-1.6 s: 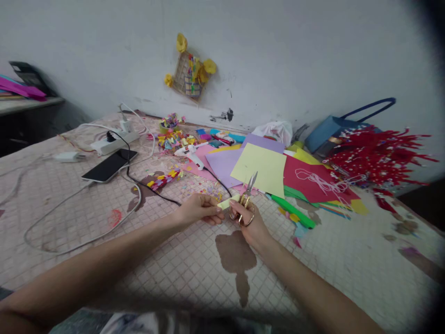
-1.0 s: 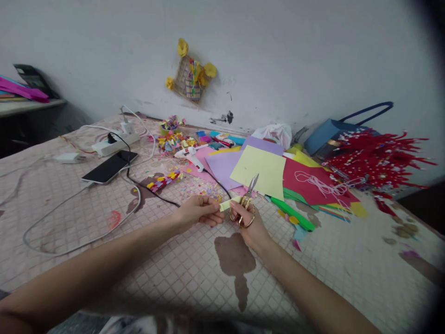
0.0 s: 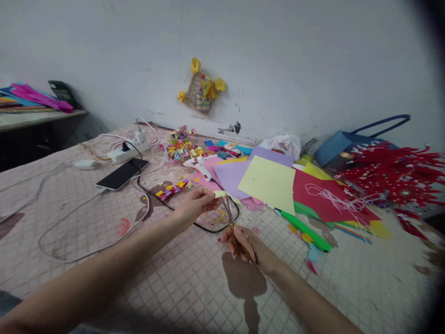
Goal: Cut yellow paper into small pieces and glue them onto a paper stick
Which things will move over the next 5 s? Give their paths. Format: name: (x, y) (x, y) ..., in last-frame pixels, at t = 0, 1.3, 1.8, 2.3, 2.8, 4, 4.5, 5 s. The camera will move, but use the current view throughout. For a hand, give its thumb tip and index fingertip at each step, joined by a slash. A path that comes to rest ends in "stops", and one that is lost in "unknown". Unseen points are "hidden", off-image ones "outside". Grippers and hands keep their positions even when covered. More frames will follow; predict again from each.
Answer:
gold-handled scissors: (233, 227) (232, 229) (233, 229) (234, 229) (248, 213) (255, 210) (258, 209) (259, 210)
pale yellow paper strip: (220, 194) (230, 201) (230, 201) (233, 203) (239, 208) (244, 213) stops
small yellow paper piece: hidden hidden hidden hidden (221, 212) (238, 223) (234, 224) (236, 227)
left hand: (216, 195)/(213, 197) (223, 204)/(219, 207) (222, 204)/(219, 207) (223, 204)/(219, 207) (222, 211)/(218, 212) (235, 229)/(235, 225) (235, 227)/(228, 227) (238, 230)/(234, 229)
right hand: (234, 225)/(227, 244) (229, 228)/(229, 247) (229, 228)/(229, 248) (227, 231)/(231, 248) (246, 212)/(241, 230) (242, 216)/(246, 229) stops

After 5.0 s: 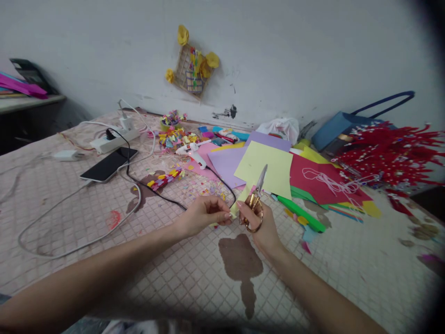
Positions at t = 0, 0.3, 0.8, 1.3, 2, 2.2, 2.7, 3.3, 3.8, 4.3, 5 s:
gold-handled scissors: (255, 196) (256, 195) (249, 198) (249, 198) (247, 200) (247, 199) (248, 199) (248, 199) (249, 199) stops
small yellow paper piece: (232, 214) (231, 217) (227, 213) (212, 225) stops
left hand: (234, 217)/(229, 217) (232, 216)/(226, 216) (229, 211)/(222, 211) (228, 211)/(222, 203) (231, 211)/(226, 217) (231, 211)/(226, 218) (229, 210)/(229, 217) (232, 215)/(228, 219) (229, 208)/(226, 213) (230, 211)/(227, 214) (231, 213)/(227, 218)
right hand: (239, 203)/(244, 214) (239, 202)/(245, 215) (234, 206)/(239, 216) (234, 206)/(237, 216) (232, 209)/(235, 217) (232, 208)/(236, 218) (233, 207)/(237, 218) (232, 209)/(236, 219) (234, 207)/(237, 217) stops

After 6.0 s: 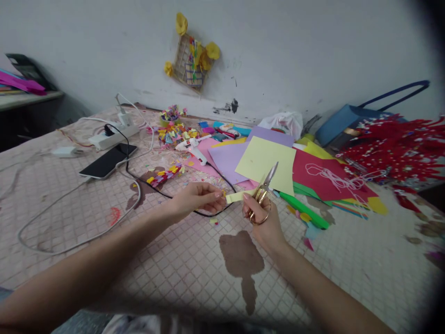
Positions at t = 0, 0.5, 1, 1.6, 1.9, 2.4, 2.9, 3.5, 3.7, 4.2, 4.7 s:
gold-handled scissors: (262, 191) (253, 195) (255, 194) (255, 194) (255, 194) (257, 194) (240, 201) (231, 211) stops
pale yellow paper strip: (236, 197) (232, 202) (233, 196) (233, 199) (233, 199) (233, 197) (220, 183) (213, 176) (215, 177) (221, 183) (222, 183)
left hand: (223, 196)/(223, 197) (228, 204)/(223, 212) (226, 200)/(223, 205) (228, 201)/(223, 208) (228, 200)/(222, 209) (226, 199)/(224, 205) (217, 186)/(213, 190) (211, 179)/(210, 183) (211, 179)/(210, 183) (217, 185)/(214, 190) (218, 186)/(214, 191)
right hand: (245, 195)/(250, 206) (238, 200)/(242, 212) (240, 198)/(242, 209) (238, 199)/(242, 211) (238, 200)/(242, 212) (241, 198)/(246, 210) (237, 202)/(227, 215) (226, 211)/(227, 229) stops

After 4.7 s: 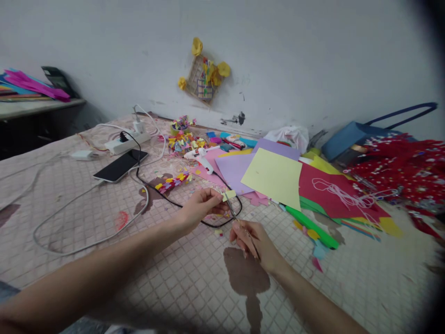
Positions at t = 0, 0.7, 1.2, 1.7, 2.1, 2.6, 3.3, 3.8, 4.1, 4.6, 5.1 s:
gold-handled scissors: (238, 223) (239, 223) (239, 224) (256, 204) (249, 209) (251, 207) (252, 207) (251, 206) (248, 209) (241, 217) (248, 212)
pale yellow paper strip: (229, 194) (230, 194) (233, 196) (235, 203) (234, 209) (233, 212) (234, 211) (234, 211) (234, 209) stops
small yellow paper piece: hidden hidden (223, 196) (227, 206) (230, 216) hidden hidden (226, 220) (229, 220) (229, 227) (229, 223)
left hand: (225, 197)/(221, 201) (226, 196)/(221, 201) (226, 197)/(221, 201) (231, 206)/(225, 210) (235, 216)/(230, 220) (222, 231)/(222, 232) (218, 232)/(219, 230) (225, 220)/(224, 222) (229, 220)/(229, 220) (229, 226)/(230, 226) (231, 222)/(229, 216)
right hand: (233, 222)/(233, 242) (233, 221)/(234, 241) (234, 223)/(236, 242) (247, 207)/(249, 218) (236, 221)/(236, 223) (239, 219)/(240, 222) (240, 218)/(241, 222) (239, 220)/(240, 223) (236, 224)/(238, 227) (235, 232)/(236, 233) (235, 223)/(233, 225)

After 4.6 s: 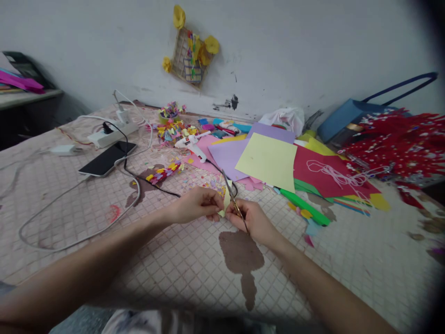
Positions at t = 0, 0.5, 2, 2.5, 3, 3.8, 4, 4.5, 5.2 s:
gold-handled scissors: (234, 202) (241, 196) (249, 184) (245, 188) (239, 190) (265, 177) (265, 177) (236, 194) (239, 192)
pale yellow paper strip: (227, 196) (228, 194) (223, 196) (222, 197) (228, 192) (248, 177) stops
small yellow paper piece: (222, 212) (222, 208) (213, 218) hidden hidden (212, 217) (213, 218) (222, 205) (223, 202)
left hand: (222, 212)/(223, 211) (224, 208)/(222, 203) (213, 214)/(217, 216) (215, 209)/(219, 209) (213, 203)/(218, 202) (212, 217)/(214, 221) (213, 216)/(213, 220) (223, 208)/(223, 200) (227, 207)/(221, 210)
right hand: (228, 217)/(229, 218) (228, 209)/(227, 211) (239, 190)/(243, 199) (236, 194)/(242, 203) (232, 196)/(234, 203) (256, 180)/(261, 193) (256, 181)/(261, 193) (226, 206)/(228, 210) (229, 202)/(230, 208)

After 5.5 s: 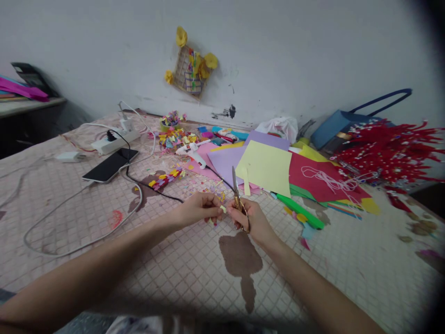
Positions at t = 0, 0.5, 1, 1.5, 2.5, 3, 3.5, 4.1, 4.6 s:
gold-handled scissors: (237, 198) (238, 198) (237, 198) (237, 199) (240, 202) (233, 206) stops
small yellow paper piece: (223, 209) (224, 207) (223, 208) (224, 207) (227, 179) (222, 180) stops
left hand: (226, 212)/(222, 214) (226, 210)/(221, 213) (227, 212)/(222, 213) (226, 207)/(221, 212) (227, 179)/(224, 184) (222, 181)/(219, 185) unknown
right hand: (226, 208)/(229, 214) (228, 206)/(229, 211) (228, 208)/(229, 214) (226, 209)/(229, 213) (235, 201)/(230, 216) (228, 208)/(228, 222) stops

